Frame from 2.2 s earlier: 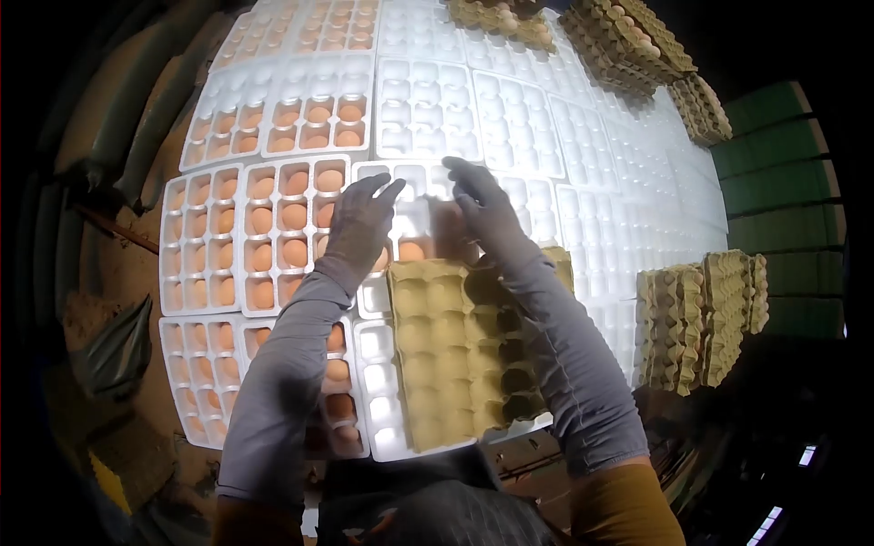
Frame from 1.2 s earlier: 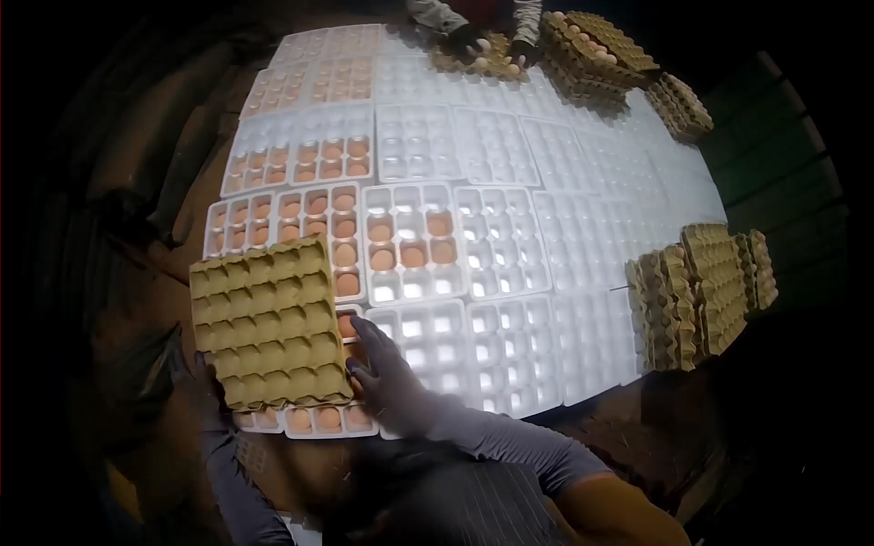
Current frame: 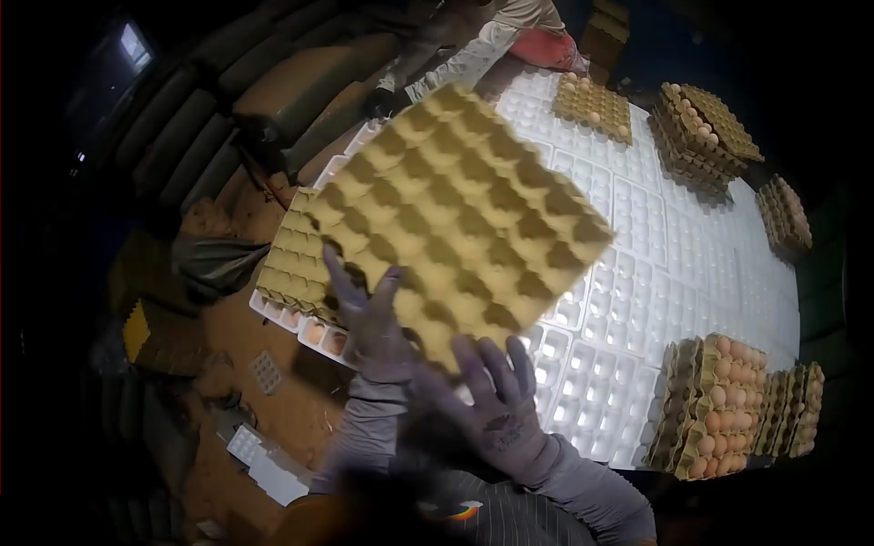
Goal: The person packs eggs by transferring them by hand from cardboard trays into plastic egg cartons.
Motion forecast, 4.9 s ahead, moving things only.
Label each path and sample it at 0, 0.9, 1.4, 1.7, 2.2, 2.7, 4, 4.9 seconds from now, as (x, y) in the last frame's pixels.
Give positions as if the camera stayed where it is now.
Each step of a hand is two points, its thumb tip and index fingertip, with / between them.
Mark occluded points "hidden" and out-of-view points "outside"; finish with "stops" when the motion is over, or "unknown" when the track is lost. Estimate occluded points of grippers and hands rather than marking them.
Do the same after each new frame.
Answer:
yellow cardboard egg tray: (457, 225) (343, 243) (334, 248) stops
handful of brown eggs: hidden hidden (728, 352) (726, 339) (729, 374) (727, 383) (435, 262) hidden
handful of brown eggs: hidden hidden (762, 365) (748, 351) (777, 365) (751, 387) (469, 272) hidden
left hand: (394, 274)/(339, 247) (378, 250)/(361, 224) (725, 355)/(733, 338) (735, 315)/(728, 321) (726, 398)/(731, 382) (729, 402)/(726, 380) (445, 285)/(442, 261) (722, 425)/(730, 408)
right hand: (451, 398)/(424, 371) (548, 442)/(556, 414) (760, 390)/(766, 377) (748, 353)/(747, 333) (779, 364)/(767, 354) (741, 406)/(746, 384) (460, 304)/(455, 272) (738, 429)/(744, 416)

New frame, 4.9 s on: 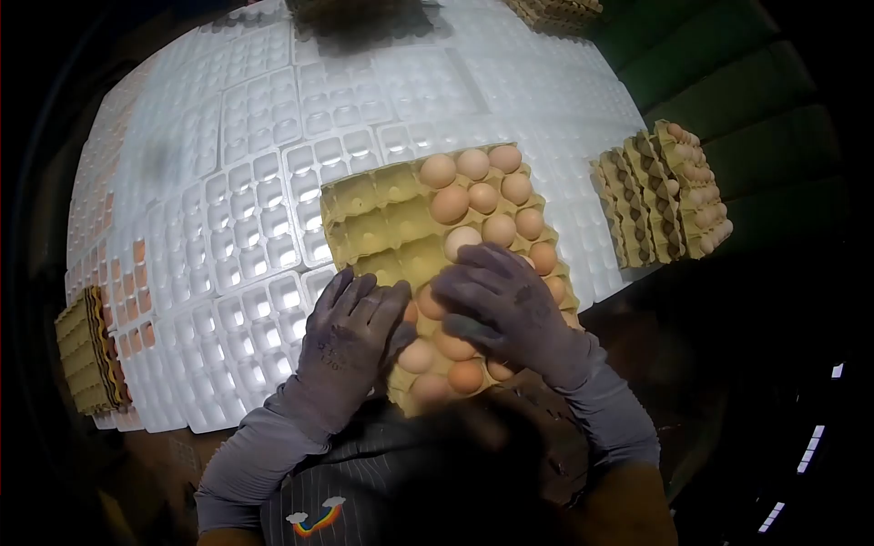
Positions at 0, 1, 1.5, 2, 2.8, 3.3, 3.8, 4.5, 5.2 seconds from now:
handful of brown eggs: (408, 317) (390, 380) (314, 411) (130, 420) (118, 381) (109, 375) hidden hidden hidden
handful of brown eggs: (440, 303) (509, 324) (476, 360) (184, 407) (137, 373) hidden hidden hidden hidden
handful of brown eggs: hidden hidden hidden hidden hidden (374, 184) (443, 145) (480, 156) (264, 321)
handful of brown eggs: hidden hidden hidden hidden hidden (410, 165) (487, 154) (560, 143) (486, 210)
left hand: (405, 324)/(404, 290) (403, 399)/(405, 354) (278, 395)/(329, 363) (146, 413)/(133, 404) (138, 381)/(127, 367) (251, 258)/(254, 228) (426, 145)/(420, 124) (483, 188)/(485, 159) (248, 300)/(306, 299)
right hand: (451, 318)/(442, 292) (503, 363)/(483, 339) (471, 412)/(469, 353) (194, 429)/(179, 402) (148, 389)/(131, 371) (254, 444)/(229, 424) (496, 171)/(487, 141) (550, 140)/(533, 133) (508, 228)/(497, 196)

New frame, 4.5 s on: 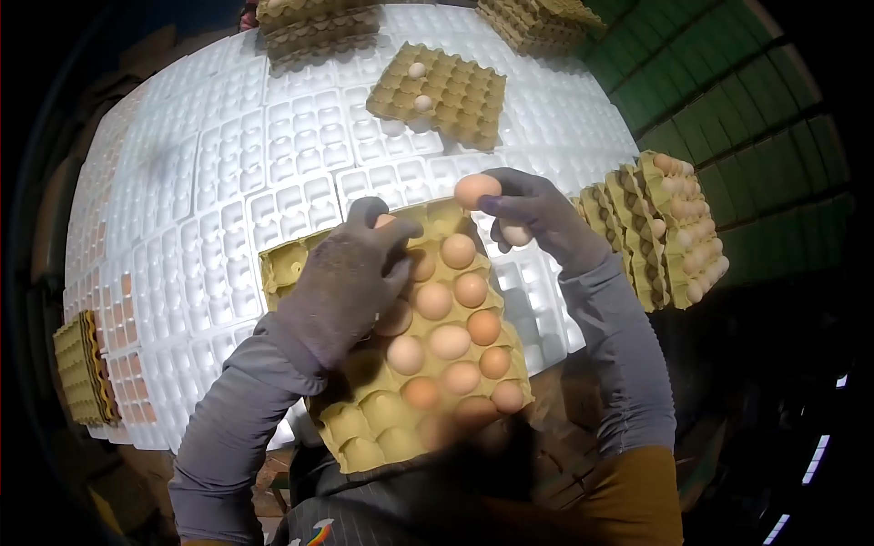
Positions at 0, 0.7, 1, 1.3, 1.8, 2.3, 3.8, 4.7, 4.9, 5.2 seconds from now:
handful of brown eggs: (389, 232) (200, 388) (185, 453) (128, 442) (137, 439) (146, 435) hidden hidden hidden hidden
handful of brown eggs: (492, 205) (362, 315) (162, 450) (138, 441) (160, 435) (188, 436) (195, 437) (195, 437) (195, 437) hidden
handful of brown eggs: hidden hidden hidden hidden hidden hidden (410, 354) (287, 365) (212, 408) (186, 442)
handful of brown eggs: hidden hidden hidden hidden hidden hidden (485, 329) (461, 374) (270, 410) (182, 424)
left hand: (401, 264)/(407, 228) (184, 373)/(237, 369) (185, 466)/(186, 443) (138, 449)/(126, 440) (138, 437)/(131, 424) (174, 424)/(163, 407) (412, 363)/(396, 335) (256, 341)/(298, 337) (182, 389)/(223, 385) (193, 458)/(184, 440)
right hand: (482, 201)/(471, 189) (396, 327)/(400, 282) (201, 472)/(181, 436) (153, 451)/(138, 437) (168, 447)/(166, 422) (207, 441)/(187, 428) (492, 339)/(487, 303) (471, 360)/(430, 343) (263, 427)/(260, 382) (176, 428)/(185, 412)

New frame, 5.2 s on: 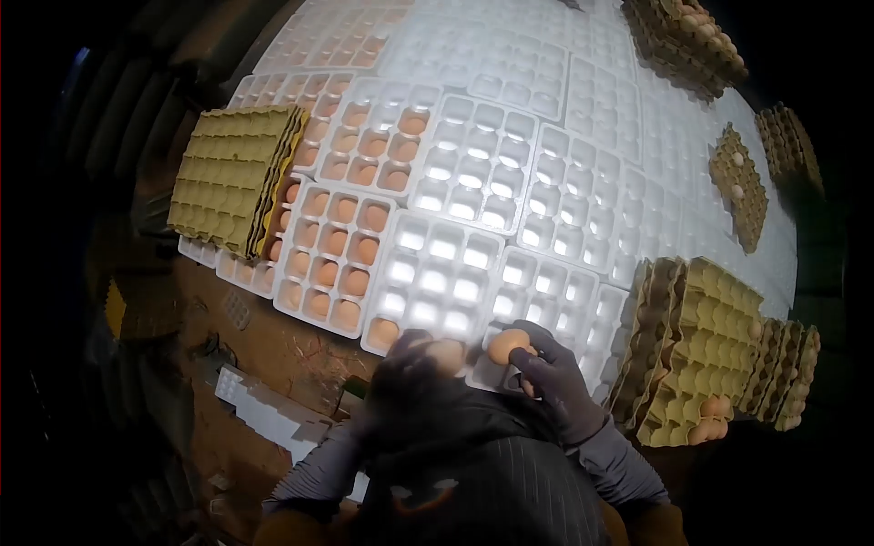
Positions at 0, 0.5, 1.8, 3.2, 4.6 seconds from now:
handful of brown eggs: (440, 358) (392, 271) hidden hidden hidden
handful of brown eggs: hidden hidden (706, 403) (402, 255) hidden
handful of brown eggs: hidden hidden (765, 405) (490, 266) hidden
left hand: (436, 380)/(441, 355) (405, 287)/(408, 264) (724, 411)/(726, 385) (424, 263)/(400, 234) (680, 383)/(667, 326)
right hand: (515, 356)/(510, 334) (421, 320)/(408, 296) (775, 404)/(765, 391) (498, 286)/(494, 258) (758, 341)/(770, 327)

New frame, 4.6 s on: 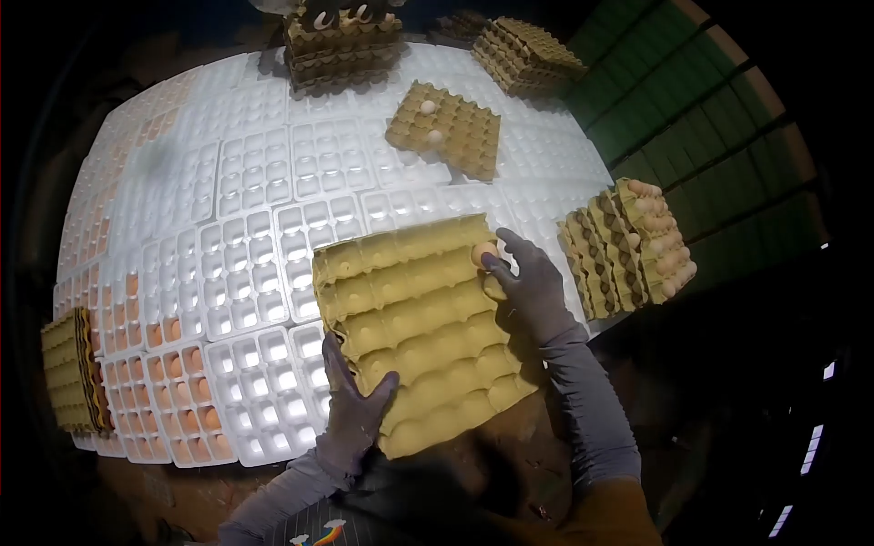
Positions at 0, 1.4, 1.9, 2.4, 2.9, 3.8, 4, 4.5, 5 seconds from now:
yellow cardboard egg tray: (426, 328) (49, 365) (74, 378) (83, 405) stops
brown egg: (485, 255) (473, 151) stops
handful of brown eggs: hidden hidden hidden (322, 290) (305, 266) (338, 344) (331, 353) (163, 361) (157, 321)
handful of brown eggs: hidden hidden hidden (386, 272) (375, 307) (385, 312) (383, 340) (239, 333) (179, 311)
left hand: (389, 378)/(334, 334) (64, 421)/(59, 425) (92, 422)/(74, 411) (132, 377)/(127, 358) (289, 263)/(300, 253) (362, 366)/(347, 343) (317, 352)/(325, 340) (144, 352)/(161, 349) (159, 303)/(159, 287)
right hand: (488, 263)/(503, 235) (459, 266)/(448, 245) (244, 323)/(258, 288) (375, 290)/(374, 268) (376, 313)/(371, 286) (399, 346)/(390, 329) (394, 348)/(389, 325) (222, 358)/(221, 331) (162, 309)/(162, 294)

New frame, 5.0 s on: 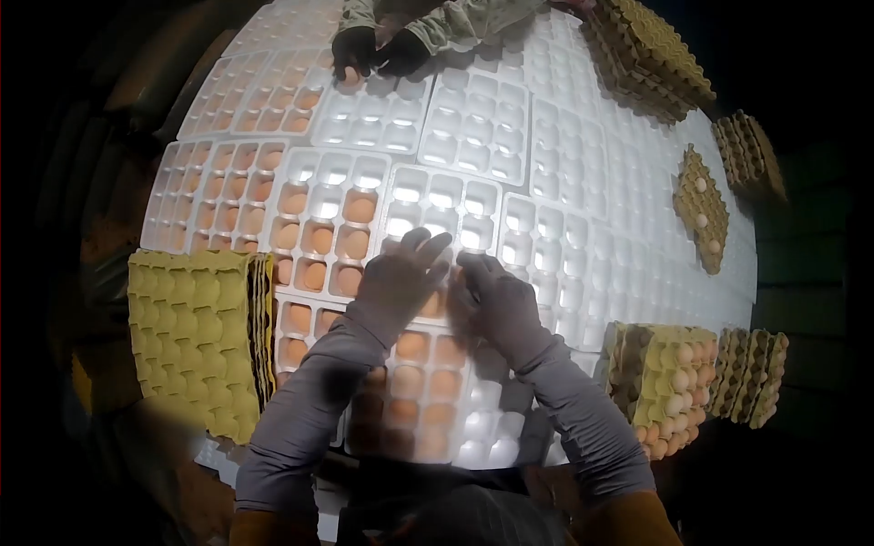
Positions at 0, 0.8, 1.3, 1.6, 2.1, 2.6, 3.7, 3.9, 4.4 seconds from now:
handful of brown eggs: (467, 293) (482, 273) hidden hidden hidden hidden hidden hidden hidden
pale egg: hidden (684, 406) (682, 405) (665, 405) (714, 235) stops
handful of brown eggs: hidden (683, 353) (683, 353) (683, 353) (683, 353) hidden (691, 370) (691, 383) (698, 368)
handful of brown eggs: hidden hidden (711, 350) (711, 350) (711, 350) hidden (723, 337) (705, 338) (732, 375)
left hand: (447, 274)/(448, 250) (480, 223)/(489, 197) (683, 364)/(694, 340) (679, 359)/(692, 334) (683, 360)/(692, 337) (693, 364)/(702, 345) (696, 370)/(708, 354) (711, 364)/(700, 363) (705, 378)/(703, 352)
right hand: (459, 289)/(460, 266) (517, 469)/(516, 453) (690, 421)/(697, 405) (676, 417)/(676, 405) (721, 240)/(723, 231) (704, 366)/(710, 336) (723, 361)/(727, 340) (709, 359)/(714, 338) (734, 387)/(746, 360)

